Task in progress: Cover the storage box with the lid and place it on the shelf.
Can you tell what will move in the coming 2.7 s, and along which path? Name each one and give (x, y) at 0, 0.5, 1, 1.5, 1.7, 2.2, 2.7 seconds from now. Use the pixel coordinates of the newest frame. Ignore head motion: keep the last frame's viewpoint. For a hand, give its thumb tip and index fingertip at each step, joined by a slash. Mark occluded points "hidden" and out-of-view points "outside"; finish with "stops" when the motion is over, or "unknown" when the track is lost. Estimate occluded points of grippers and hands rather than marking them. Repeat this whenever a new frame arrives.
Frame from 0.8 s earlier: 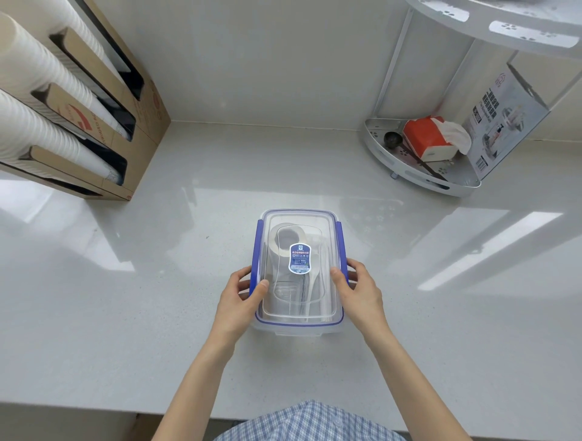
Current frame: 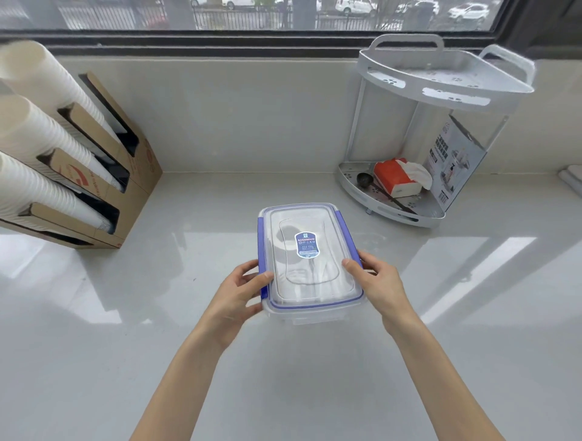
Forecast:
clear plastic storage box with blue-clip lid: (308, 260) (366, 155) (428, 70) (474, 22) (474, 21) (455, 32) (447, 52)
left hand: (271, 272)/(267, 258) (304, 166)/(318, 157) (375, 78)/(386, 77) (445, 27)/(448, 28) (454, 17)/(450, 24) (443, 31)/(440, 37) (435, 47)/(438, 60)
right hand: (342, 260)/(341, 248) (414, 145)/(413, 129) (486, 44)/(475, 33) outside outside (495, 3)/(490, 6) (478, 27)/(473, 31)

